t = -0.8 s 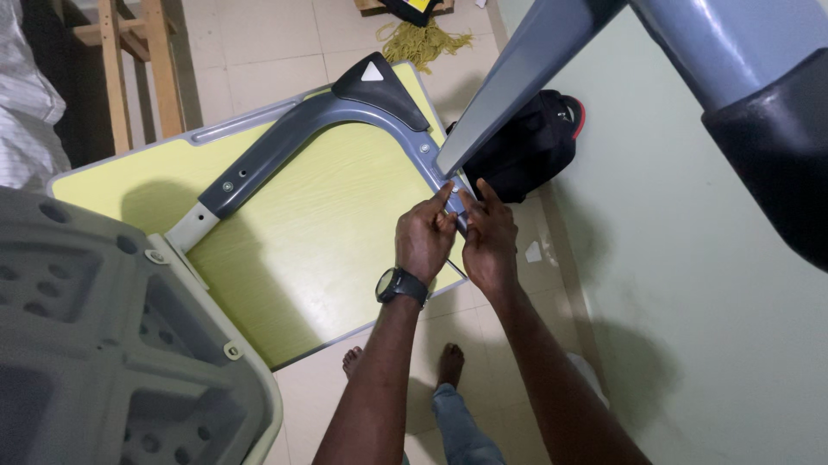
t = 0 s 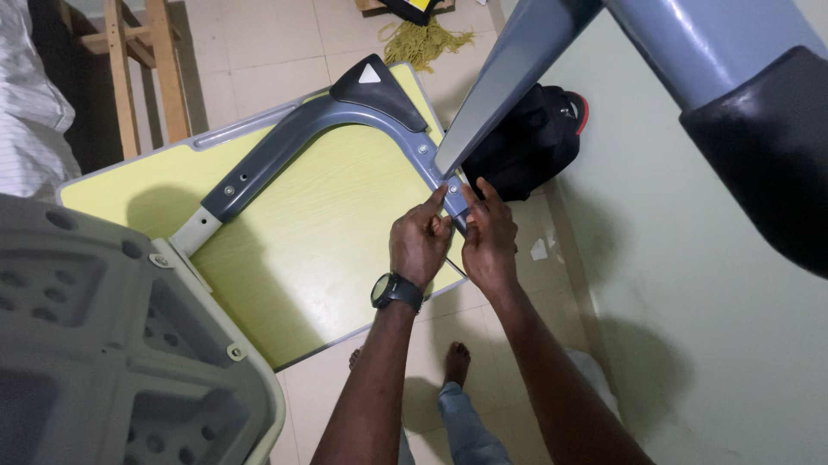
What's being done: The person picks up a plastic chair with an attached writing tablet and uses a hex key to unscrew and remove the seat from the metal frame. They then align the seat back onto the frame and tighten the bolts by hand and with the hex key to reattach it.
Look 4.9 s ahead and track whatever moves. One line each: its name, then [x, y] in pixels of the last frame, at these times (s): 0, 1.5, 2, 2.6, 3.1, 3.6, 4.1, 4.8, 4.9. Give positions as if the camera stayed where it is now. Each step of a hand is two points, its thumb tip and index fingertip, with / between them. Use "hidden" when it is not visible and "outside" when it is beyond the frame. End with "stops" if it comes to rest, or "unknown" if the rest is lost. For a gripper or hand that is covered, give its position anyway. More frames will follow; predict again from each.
left hand: [447, 222]/[444, 186] [446, 226]/[444, 187] [445, 230]/[443, 186] [449, 230]/[447, 190] [443, 229]/[422, 185] [435, 232]/[418, 193] [434, 234]/[418, 196] stops
right hand: [471, 222]/[465, 184] [471, 223]/[460, 189] [473, 220]/[461, 190] [474, 217]/[461, 189] [444, 204]/[462, 192] [450, 196]/[459, 190] stops

